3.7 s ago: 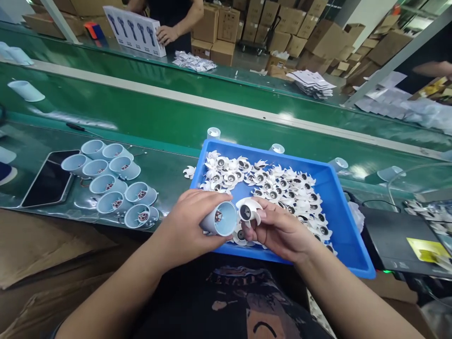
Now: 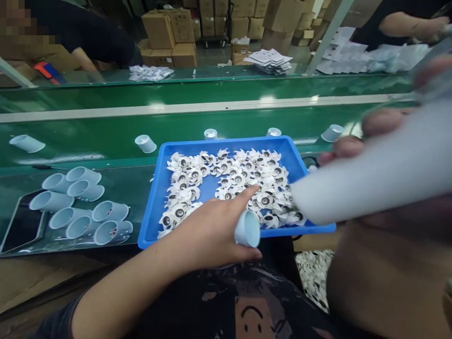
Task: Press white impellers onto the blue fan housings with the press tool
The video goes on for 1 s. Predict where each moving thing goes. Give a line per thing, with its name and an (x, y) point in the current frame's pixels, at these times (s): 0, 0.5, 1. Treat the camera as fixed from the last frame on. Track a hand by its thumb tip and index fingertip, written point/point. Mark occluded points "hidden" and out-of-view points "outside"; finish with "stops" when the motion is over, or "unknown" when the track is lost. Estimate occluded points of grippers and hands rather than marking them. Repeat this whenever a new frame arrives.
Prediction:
light blue fan housing: (246, 229) (136, 195) (142, 197)
left hand: (254, 254)/(256, 193) (134, 192)/(137, 177) (162, 205)/(143, 183)

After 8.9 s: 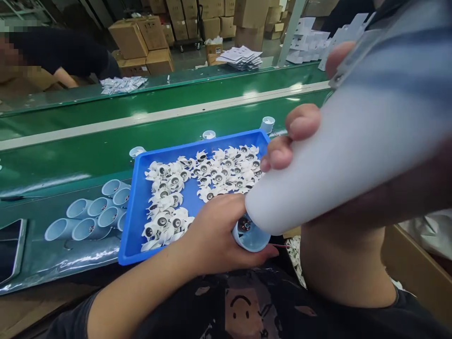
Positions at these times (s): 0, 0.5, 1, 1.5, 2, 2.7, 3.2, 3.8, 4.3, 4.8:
light blue fan housing: (250, 234) (246, 231) (114, 194) (75, 215) (84, 221) (137, 245) (77, 207) (105, 234) (110, 247) (109, 245)
white impeller: hidden hidden hidden (195, 197) (188, 204) (140, 205) (78, 205) (107, 237) (112, 244) (111, 243)
white cylindrical press tool: (353, 141) (338, 153) (319, 169) (319, 169) (319, 169) hidden hidden hidden hidden hidden
left hand: (274, 247)/(262, 225) (257, 257)/(254, 204) (122, 195)/(110, 176) (76, 217)/(77, 197) (95, 229)/(90, 204) (146, 243)/(136, 224) (98, 217)/(88, 186) (144, 248)/(123, 208) (150, 256)/(124, 219) (144, 241)/(130, 216)

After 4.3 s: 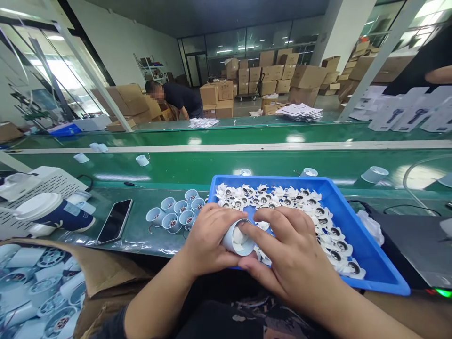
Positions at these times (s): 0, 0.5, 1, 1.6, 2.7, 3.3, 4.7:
light blue fan housing: (239, 237) (234, 236) (238, 240) (237, 236) (241, 242) (245, 241) (375, 239)
left hand: (261, 257)/(249, 221) (246, 244)/(243, 220) (254, 255)/(245, 224) (255, 251)/(244, 221) (251, 250)/(250, 226) (246, 246)/(250, 226) (221, 207)/(247, 202)
right hand: (242, 255)/(243, 229) (237, 278)/(229, 253) (236, 257)/(237, 231) (242, 258)/(243, 237) (251, 244)/(245, 242) (250, 238)/(248, 243) (306, 228)/(276, 218)

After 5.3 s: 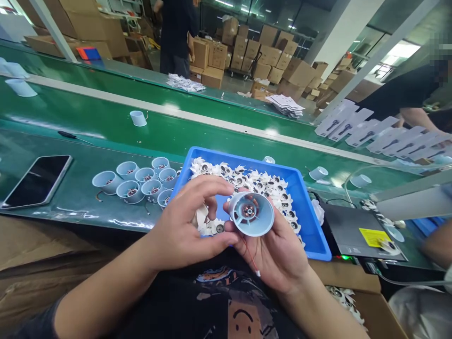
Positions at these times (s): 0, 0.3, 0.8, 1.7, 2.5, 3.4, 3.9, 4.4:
light blue fan housing: (251, 214) (252, 216) (251, 217) (245, 218) (243, 226) (236, 224) stops
left hand: (237, 235)/(237, 196) (242, 234)/(245, 195) (244, 233)/(244, 198) (238, 237)/(247, 199) (237, 234)/(253, 203) (256, 257)/(245, 200) stops
right hand: (263, 199)/(240, 195) (262, 200)/(238, 197) (257, 199)/(235, 201) (260, 203)/(237, 199) (258, 207)/(233, 205) (240, 211)/(214, 224) (233, 218)/(217, 236) (240, 210)/(209, 228)

